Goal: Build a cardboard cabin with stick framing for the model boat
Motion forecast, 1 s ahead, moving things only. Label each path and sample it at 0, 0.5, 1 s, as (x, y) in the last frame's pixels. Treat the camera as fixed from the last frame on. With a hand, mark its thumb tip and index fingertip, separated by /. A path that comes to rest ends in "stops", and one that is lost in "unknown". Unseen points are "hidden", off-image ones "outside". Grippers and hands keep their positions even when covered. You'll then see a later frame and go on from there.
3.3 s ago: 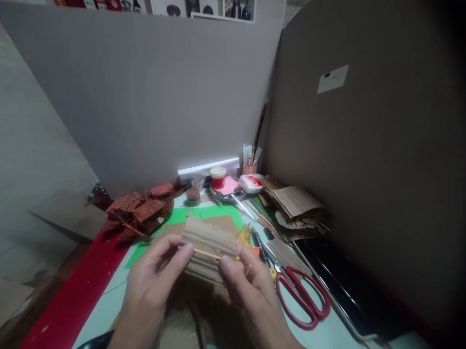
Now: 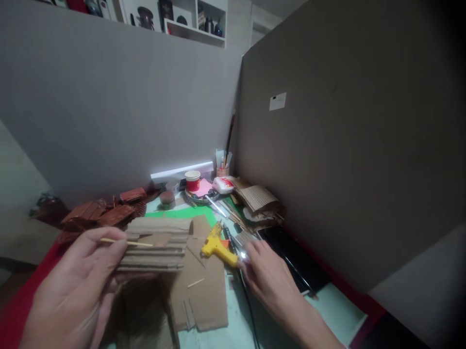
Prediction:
right hand: (245, 263)/(245, 264) (228, 257)/(226, 254) (230, 252)/(221, 252)

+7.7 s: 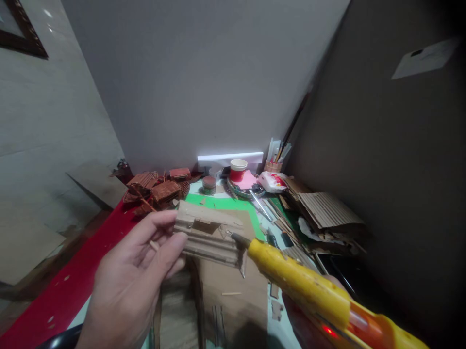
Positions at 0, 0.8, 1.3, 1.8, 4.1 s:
corrugated cardboard cabin piece: (209, 236) (208, 230) (190, 211) (189, 221) (223, 248)
yellow hot glue gun: hidden hidden (292, 251) (262, 260) (251, 292)
long wooden stick: (154, 246) (144, 229) (137, 219) (121, 230) (298, 239)
left hand: (190, 229)/(178, 216) (194, 225)/(182, 213) (170, 210)/(172, 203) (163, 208)/(165, 203) (205, 245)/(204, 242)

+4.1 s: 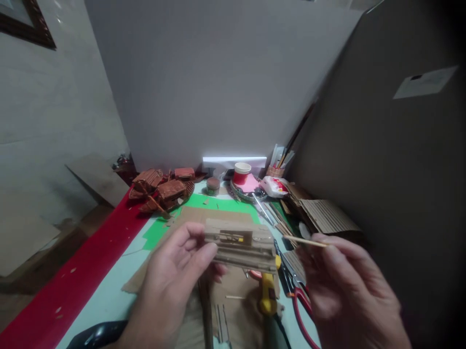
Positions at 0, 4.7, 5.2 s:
corrugated cardboard cabin piece: (239, 246) (235, 269) (238, 266)
long wooden stick: (306, 241) (238, 272) (238, 272)
right hand: (319, 252)/(312, 242) (259, 279)/(276, 265) (261, 278)/(273, 262)

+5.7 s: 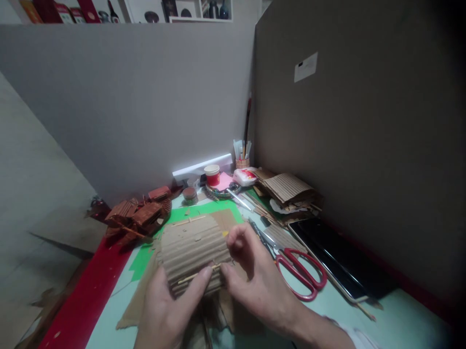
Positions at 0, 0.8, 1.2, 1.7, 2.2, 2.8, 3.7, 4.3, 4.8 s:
corrugated cardboard cabin piece: (193, 254) (189, 258) (189, 245) (157, 215) (145, 218) (149, 254) (173, 270) (186, 275) (182, 278)
long wooden stick: (198, 274) (192, 277) (201, 269) (180, 255) (159, 243) (165, 276) (187, 287) (206, 295) (207, 295)
short wooden stick: hidden hidden hidden (224, 288) (224, 288) (224, 288) (210, 289) (200, 300) (202, 307)
left hand: (208, 261)/(198, 244) (205, 261)/(191, 247) (191, 245)/(188, 229) (164, 230)/(161, 210) (154, 226)/(151, 212) (154, 259)/(153, 240) (164, 274)/(168, 254) (188, 280)/(181, 259) (198, 284)/(183, 264)
right hand: (225, 268)/(230, 248) (222, 274)/(229, 255) (219, 261)/(225, 255) (241, 222)/(242, 238) (238, 232)/(256, 257) (237, 262)/(226, 255) (225, 283)/(229, 291) (217, 295)/(216, 299) (214, 302)/(214, 309)

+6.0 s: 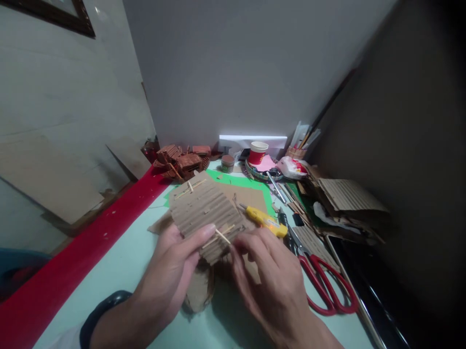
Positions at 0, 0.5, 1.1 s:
corrugated cardboard cabin piece: (207, 213) (197, 209) (186, 204)
long wooden stick: (221, 236) (208, 226) (195, 216)
short wooden stick: (223, 238) (233, 241) (231, 254)
right hand: (238, 248)/(233, 257) (252, 246)/(248, 256) (280, 238)/(280, 240)

